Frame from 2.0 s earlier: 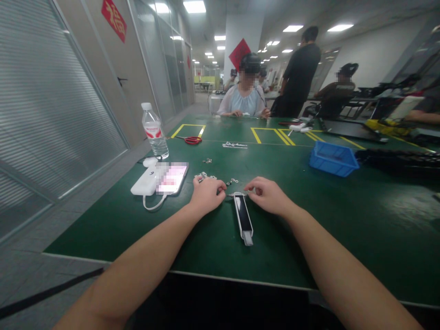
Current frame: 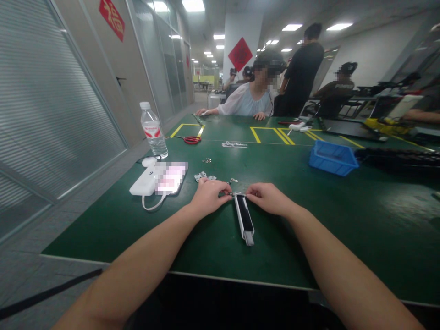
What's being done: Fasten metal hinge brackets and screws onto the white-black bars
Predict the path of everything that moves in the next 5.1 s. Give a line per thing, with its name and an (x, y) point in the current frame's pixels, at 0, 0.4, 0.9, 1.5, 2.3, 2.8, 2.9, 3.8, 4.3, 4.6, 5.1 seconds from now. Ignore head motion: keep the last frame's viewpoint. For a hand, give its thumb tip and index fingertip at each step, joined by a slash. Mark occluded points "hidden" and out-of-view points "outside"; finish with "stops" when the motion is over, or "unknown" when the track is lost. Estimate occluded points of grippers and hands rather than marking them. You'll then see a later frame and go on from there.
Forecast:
small metal nut: (236, 181) (236, 181) (236, 181) (236, 181) (236, 181) (240, 184) (241, 184) (249, 189) (250, 190) (250, 187) (248, 191)
left hand: (231, 198)/(230, 194) (231, 198)/(230, 195) (232, 198)/(231, 195) (232, 198)/(232, 195) (231, 200)/(233, 183) (230, 199)/(233, 183) (230, 199)/(233, 183) (229, 200)/(233, 184) (230, 200)/(233, 184) (230, 200)/(232, 187) (230, 200)/(233, 194)
right hand: (248, 196)/(247, 199) (248, 195)/(247, 199) (247, 195)/(246, 199) (247, 195)/(246, 199) (246, 188)/(240, 170) (240, 188)/(235, 175) (241, 188)/(235, 175) (252, 188)/(247, 186) (252, 190)/(251, 191) (252, 189)/(252, 190) (250, 192)/(247, 191)

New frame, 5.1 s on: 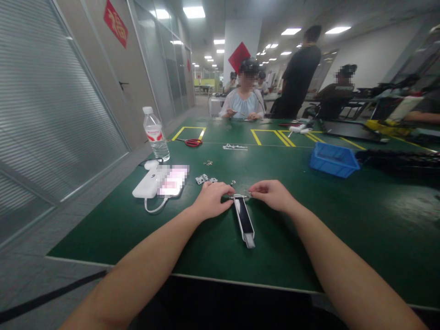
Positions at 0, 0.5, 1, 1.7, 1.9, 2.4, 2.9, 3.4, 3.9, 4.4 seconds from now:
right hand: (251, 194)/(249, 193) (251, 196)/(248, 196) (250, 197)/(247, 197) (246, 199)/(243, 197) stops

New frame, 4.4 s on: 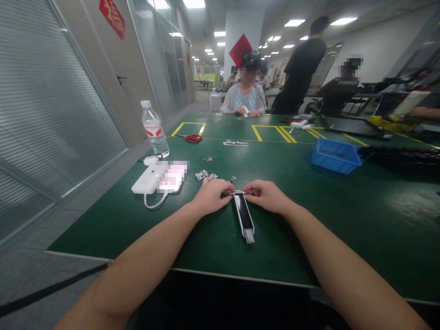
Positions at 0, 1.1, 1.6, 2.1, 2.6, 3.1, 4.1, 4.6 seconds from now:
left hand: (231, 197)/(234, 194) (224, 185)/(232, 174) (226, 183)/(235, 173) (226, 186)/(234, 186) (222, 188)/(231, 188) (230, 188)/(235, 187) (226, 183)/(227, 185) (223, 192)/(223, 194)
right hand: (245, 197)/(242, 195) (247, 184)/(243, 181) (240, 183)/(233, 177) (246, 184)/(243, 185) (248, 189)/(243, 185) (246, 185)/(246, 186) (243, 188)/(243, 183) (247, 195)/(248, 197)

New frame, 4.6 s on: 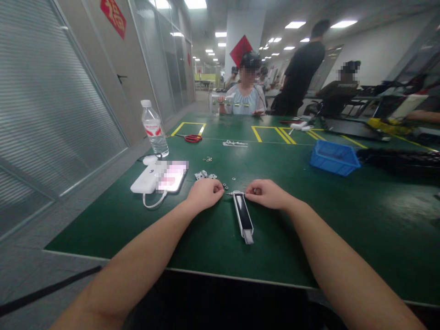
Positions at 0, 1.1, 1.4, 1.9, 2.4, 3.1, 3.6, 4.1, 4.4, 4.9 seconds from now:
small metal nut: (234, 179) (234, 179) (234, 179) (234, 179) (234, 179) (234, 179) (234, 179) (235, 179) (249, 186) (249, 188)
left hand: (222, 192)/(222, 194) (224, 197)/(226, 196) (224, 197)/(226, 196) (227, 198)/(225, 197) (228, 198)/(227, 196) (230, 197)/(229, 196) stops
right hand: (246, 196)/(247, 198) (246, 196)/(248, 198) (246, 196)/(247, 199) (246, 196)/(247, 198) (246, 196)/(248, 198) (246, 196)/(248, 198) (247, 185)/(243, 181) (245, 179)/(237, 171) (255, 175)/(250, 172) (252, 190)/(250, 190)

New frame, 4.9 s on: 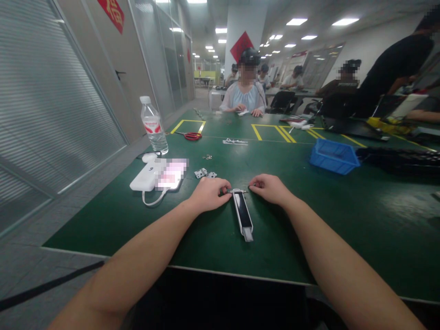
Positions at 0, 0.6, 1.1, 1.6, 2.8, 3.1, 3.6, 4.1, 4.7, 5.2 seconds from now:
right hand: (252, 188)/(250, 188) (252, 189)/(249, 187) (250, 190)/(247, 190) (249, 192)/(246, 190) (246, 194)/(247, 191) (246, 195)/(244, 188) (246, 195)/(244, 189) (245, 196)/(243, 186) (243, 195)/(241, 187) (241, 191)/(240, 189)

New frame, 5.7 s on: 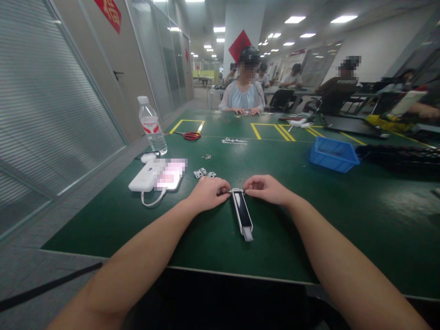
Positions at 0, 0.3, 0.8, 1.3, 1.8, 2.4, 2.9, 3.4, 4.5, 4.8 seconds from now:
metal hinge bracket: (212, 174) (212, 174) (212, 174) hidden hidden (213, 182) (215, 181) (215, 182) (222, 196) (223, 196)
left hand: (228, 196)/(229, 192) (228, 195)/(228, 192) (229, 195)/(228, 193) (219, 186)/(223, 180) (210, 182)/(215, 175) (216, 186)/(219, 177) (213, 184)/(216, 174) (211, 183)/(217, 180) (219, 189)/(225, 189) (221, 189)/(228, 186)

